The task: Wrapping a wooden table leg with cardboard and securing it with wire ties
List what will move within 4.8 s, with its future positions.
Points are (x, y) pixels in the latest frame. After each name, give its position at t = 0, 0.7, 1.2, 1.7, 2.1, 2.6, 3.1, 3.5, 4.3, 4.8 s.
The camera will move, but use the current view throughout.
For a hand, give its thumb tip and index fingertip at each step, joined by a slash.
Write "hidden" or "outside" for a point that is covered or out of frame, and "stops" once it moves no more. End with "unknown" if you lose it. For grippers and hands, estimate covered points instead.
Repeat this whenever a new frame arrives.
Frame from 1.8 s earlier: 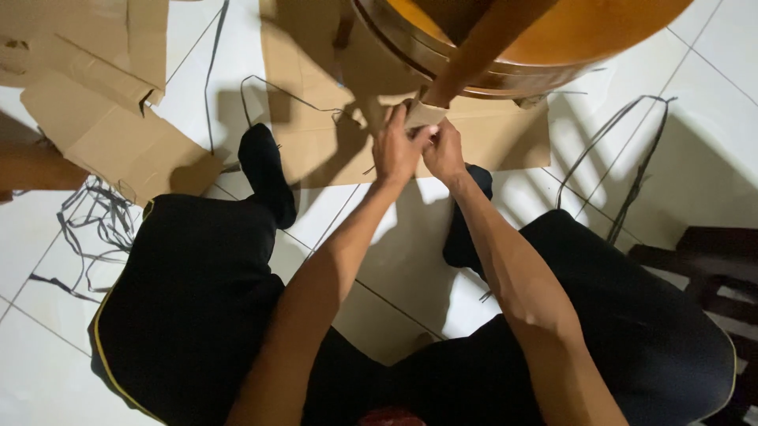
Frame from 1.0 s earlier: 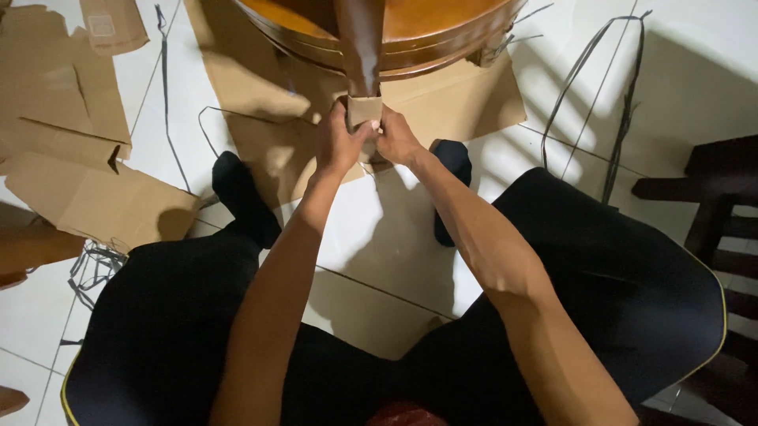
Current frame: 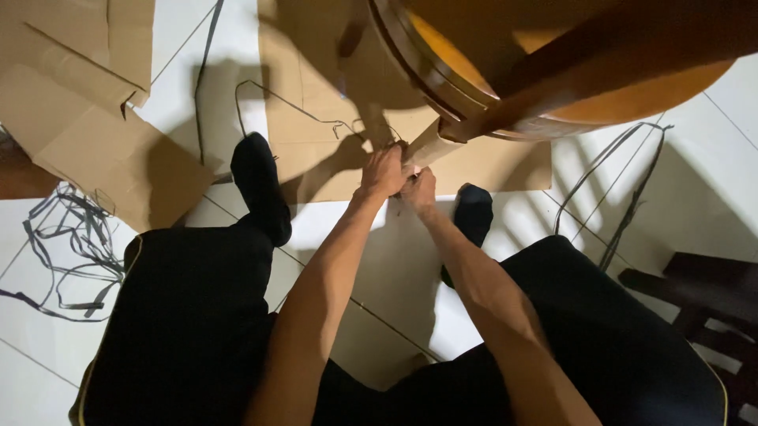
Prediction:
thin grey tie string: (399, 182) (399, 182) (399, 182) (399, 182) (399, 182) (406, 150) (365, 88) (354, 128) (495, 170) (458, 154)
left hand: (409, 168)/(399, 158) (430, 153)/(407, 146) (416, 147)/(406, 140) (432, 126)/(420, 125) (455, 147)/(433, 137) (412, 129)/(400, 133) (303, 46)/(305, 39) (313, 95)/(308, 92) (433, 152)/(426, 114) (428, 139)/(417, 137)
right hand: (400, 176)/(413, 174) (442, 154)/(441, 137) (428, 136)/(435, 136) (429, 124)/(441, 105) (435, 121)/(423, 117) (425, 131)/(415, 121) (464, 106)/(452, 102) (486, 144)/(484, 135) (490, 162)/(489, 153) (462, 138)/(456, 125)

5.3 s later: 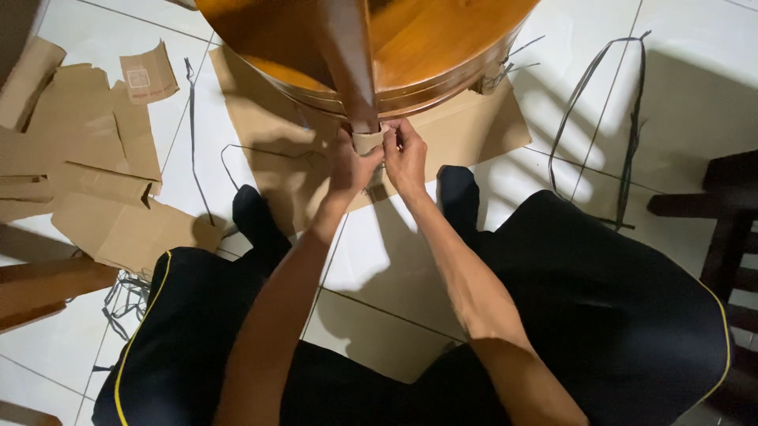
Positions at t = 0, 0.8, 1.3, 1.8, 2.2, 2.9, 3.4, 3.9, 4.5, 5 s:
thin grey tie string: (386, 144) (376, 164) (363, 166) (355, 153) (359, 163) (363, 176) (365, 165) (364, 154) stops
left hand: (385, 147)/(361, 135) (377, 154)/(357, 135) (338, 116)/(350, 127) (342, 147)/(352, 135) (349, 159)/(352, 148) (368, 191)/(370, 182) (369, 144)/(367, 165) (372, 148)/(378, 156) (361, 149)/(365, 154) (354, 153)/(356, 158)
right hand: (390, 131)/(382, 127) (352, 143)/(357, 133) (347, 139)/(354, 125) (362, 130)/(377, 119) (381, 150)/(380, 142) (360, 157)/(358, 168) (368, 160)/(365, 169) (378, 162)/(371, 180) (401, 182)/(403, 202) (417, 175)/(419, 195)

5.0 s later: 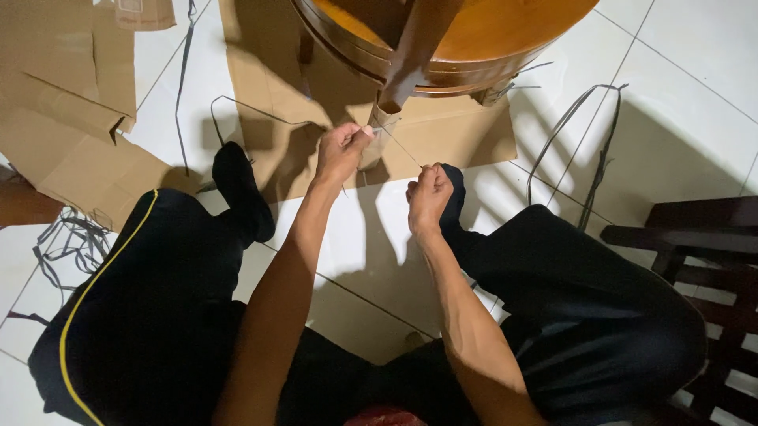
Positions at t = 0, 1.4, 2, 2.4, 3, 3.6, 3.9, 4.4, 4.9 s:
thin grey tie string: (385, 131) (375, 117) (371, 115) (374, 109) (391, 106) (367, 119) (369, 119) (368, 124) (365, 116)
left hand: (370, 132)/(369, 138) (350, 113)/(349, 126) (360, 112)/(354, 122) (369, 104)/(364, 109) (363, 94)/(365, 100) (358, 107)/(362, 116) (357, 107)/(362, 115) (344, 111)/(344, 115) (376, 142)/(378, 144)
right hand: (426, 164)/(425, 182) (418, 167)/(415, 174) (436, 190)/(431, 197) (475, 88)/(465, 95) (462, 104)/(475, 86) (372, 128)/(368, 115) (378, 126)/(371, 116) (383, 123)/(376, 127) (381, 122)/(373, 113)

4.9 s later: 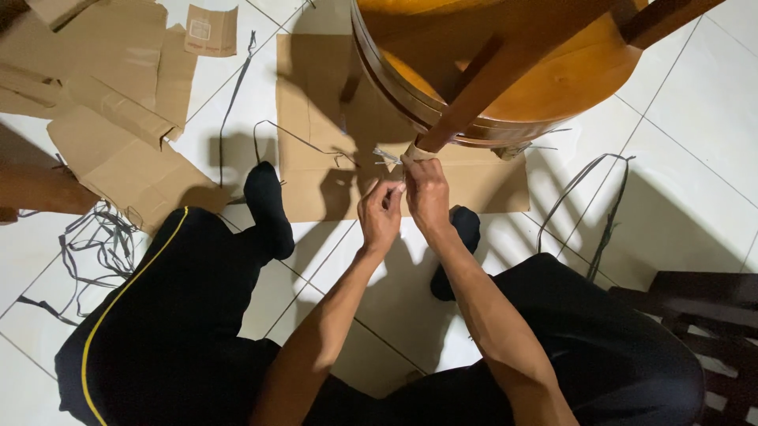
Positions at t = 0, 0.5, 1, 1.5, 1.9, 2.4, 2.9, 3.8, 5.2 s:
thin grey tie string: (393, 162) (401, 167) (400, 172) (402, 173) (406, 173) (414, 171) (413, 170) (404, 164) (400, 165)
left hand: (399, 186)/(401, 188) (407, 172)/(398, 144) (393, 175)/(393, 161) (392, 176)/(391, 196) (394, 177)/(407, 162) (406, 179)/(405, 170) (409, 171)/(402, 173) (388, 160)/(383, 162) (400, 156)/(389, 145)
right hand: (408, 169)/(401, 160) (406, 176)/(398, 169) (407, 173)/(400, 171) (406, 169)/(405, 181) (407, 178)/(404, 173) (412, 178)/(407, 174) (416, 171)/(414, 173) (425, 174)/(425, 180) (407, 174)/(407, 171)

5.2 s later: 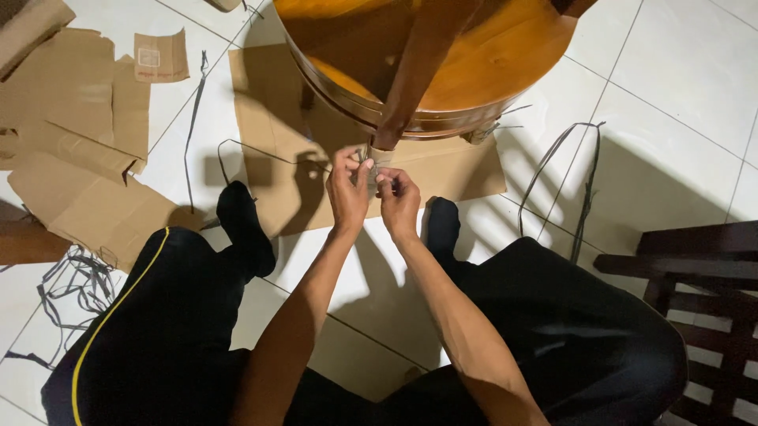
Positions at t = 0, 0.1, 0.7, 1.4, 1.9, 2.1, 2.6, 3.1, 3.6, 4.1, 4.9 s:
left hand: (370, 160)/(357, 151) (369, 165)/(354, 157) (367, 166)/(365, 169) (363, 172)/(366, 167) stops
right hand: (380, 176)/(380, 174) (379, 178)/(375, 174) (379, 178)/(376, 175) (365, 182)/(362, 185) (361, 184)/(359, 188) (381, 179)/(386, 175) (373, 178)/(372, 177) (372, 180)/(376, 183) (377, 173)/(378, 172) (371, 179)/(372, 182) (411, 173)/(409, 159)

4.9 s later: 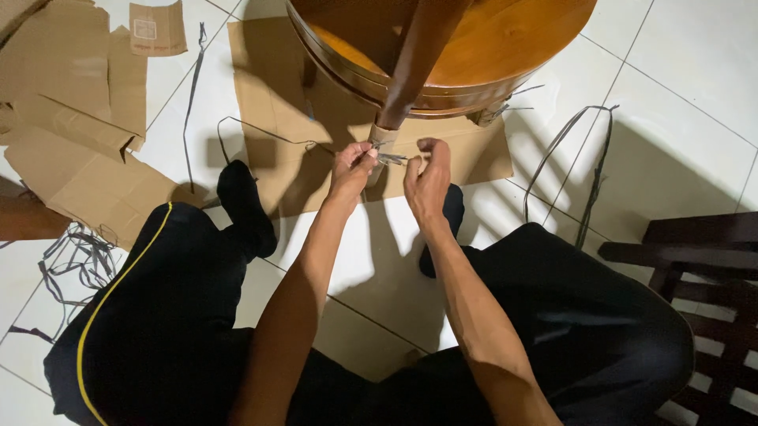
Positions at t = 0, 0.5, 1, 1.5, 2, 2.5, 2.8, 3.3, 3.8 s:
right hand: (421, 159)/(420, 144) (382, 163)/(382, 167) (390, 160)/(387, 159) (386, 155)/(382, 155) (390, 159)/(389, 159) (385, 150)/(386, 152) stops

